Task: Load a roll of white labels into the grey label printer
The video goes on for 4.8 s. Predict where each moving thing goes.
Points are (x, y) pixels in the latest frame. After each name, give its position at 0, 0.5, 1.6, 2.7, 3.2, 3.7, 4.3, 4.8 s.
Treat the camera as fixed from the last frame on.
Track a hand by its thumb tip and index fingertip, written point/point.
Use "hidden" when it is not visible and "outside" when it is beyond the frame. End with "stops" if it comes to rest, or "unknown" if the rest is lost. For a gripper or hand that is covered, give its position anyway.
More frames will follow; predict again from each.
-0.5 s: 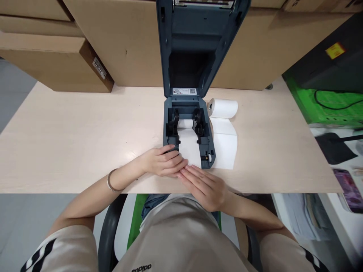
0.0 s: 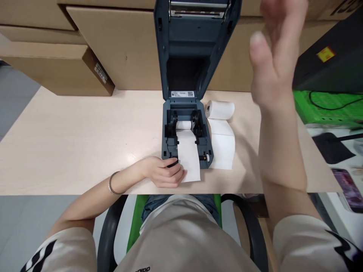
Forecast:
grey label printer with hinged lid: (186, 92) (186, 90) (188, 131) (188, 132) (189, 129) (189, 118) (187, 94) (185, 91)
small narrow white paper roll: (184, 126) (182, 126) (191, 174) (191, 174) (191, 174) (191, 174) (191, 174) (182, 125)
left hand: (179, 172)/(183, 183) (180, 176)/(183, 185) (172, 187)/(177, 169) (176, 173)/(181, 154) (175, 174)/(176, 172) (164, 163)/(168, 149) (163, 137)/(174, 128) (165, 138)/(174, 133)
right hand: (198, 128)/(199, 120) outside/(206, 46) (205, 168)/(196, 139) (197, 169)/(189, 144) (199, 166)/(196, 142) (225, 120)/(237, 74) (234, 11)/outside (185, 114)/(185, 118)

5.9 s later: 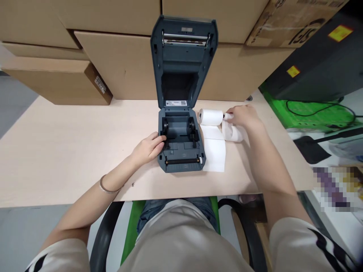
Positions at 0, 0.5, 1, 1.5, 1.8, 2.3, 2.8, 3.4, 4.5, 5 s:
large roll of white labels: (211, 117) (211, 117) (212, 116) (186, 130) (176, 127) (176, 126) (176, 125) (177, 126) stops
right hand: (228, 118)/(227, 114) (226, 123)/(222, 109) (216, 126)/(213, 109) (200, 142)/(185, 120) (188, 137)/(178, 120) (182, 134)/(176, 120) (183, 133)/(175, 119) (180, 130)/(173, 117) (179, 149)/(174, 140) (175, 136)/(171, 122)

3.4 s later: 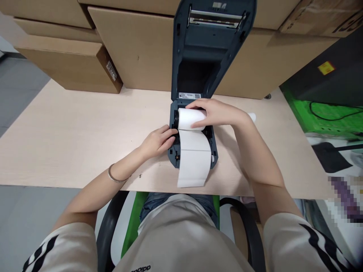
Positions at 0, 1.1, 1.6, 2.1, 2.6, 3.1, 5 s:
grey label printer with hinged lid: (193, 93) (193, 93) (193, 93) (193, 93) (193, 93) (193, 93) (195, 127)
large roll of white labels: (192, 119) (192, 122) (189, 122) (191, 123) (192, 123) (193, 123) (193, 179)
left hand: (173, 137)/(178, 134) (174, 137)/(176, 137) (174, 137)/(176, 137) (174, 138)/(177, 137) (174, 137)/(177, 136) (172, 137)/(176, 134) (151, 184)/(158, 158)
right hand: (192, 125)/(185, 110) (191, 144)/(185, 135) (185, 131)/(182, 116) (186, 154)/(180, 140) (175, 175)/(178, 147) (183, 174)/(180, 150) (222, 161)/(228, 109)

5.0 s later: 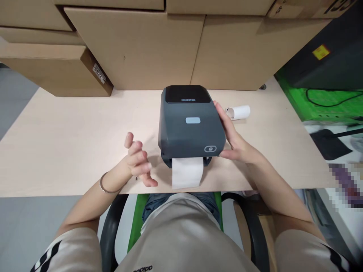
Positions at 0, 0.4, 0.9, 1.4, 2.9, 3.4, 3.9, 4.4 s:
grey label printer with hinged lid: (189, 125) (189, 129) (188, 130) (188, 130) (187, 130) (187, 130) (190, 117) (190, 109)
left hand: (145, 187)/(148, 161) (160, 178)/(175, 152) (166, 169)/(181, 153) (172, 168)/(183, 158) (174, 170)/(182, 155) (170, 171)/(172, 147) (164, 158)/(166, 141) (162, 147)/(161, 123)
right hand: (215, 159)/(218, 105) (212, 161)/(210, 125) (206, 160)/(206, 139) (208, 162)/(206, 141) (201, 169)/(201, 145) (202, 166)/(204, 154) (219, 154)/(226, 132) (219, 139)/(222, 105)

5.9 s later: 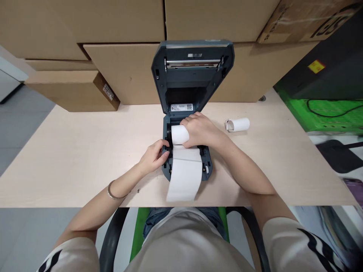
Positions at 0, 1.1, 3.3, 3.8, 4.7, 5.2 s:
small narrow white paper roll: (238, 125) hidden (239, 113) (184, 141) (181, 139) (182, 138)
large roll of white labels: (183, 134) (214, 110) (211, 119) stops
right hand: (186, 143)/(184, 131) (213, 125)/(215, 102) (239, 117)/(236, 112) (184, 137)/(180, 137) (188, 180)/(183, 164) (199, 176)/(197, 179)

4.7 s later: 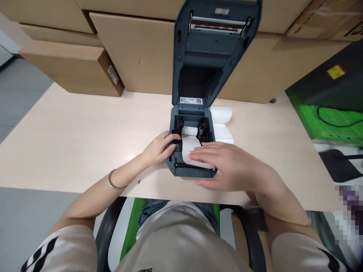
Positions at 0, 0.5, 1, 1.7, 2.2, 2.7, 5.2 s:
grey label printer with hinged lid: (194, 98) (194, 98) (194, 98) (194, 98) (194, 98) (195, 98) (193, 132)
small narrow white paper roll: (190, 132) (190, 131) (190, 132) (191, 133) (190, 132) (191, 132) (196, 182)
left hand: (176, 145)/(180, 140) (175, 145)/(180, 140) (175, 145)/(180, 139) (177, 175)/(185, 156) (186, 174)/(185, 177) (183, 177)/(189, 189) (207, 171)/(219, 144)
right hand: (194, 175)/(189, 159) (204, 173)/(201, 175) (195, 180)/(193, 172) (192, 199)/(186, 183) (269, 88)/(256, 84) outside/(215, 29) (191, 163)/(182, 131)

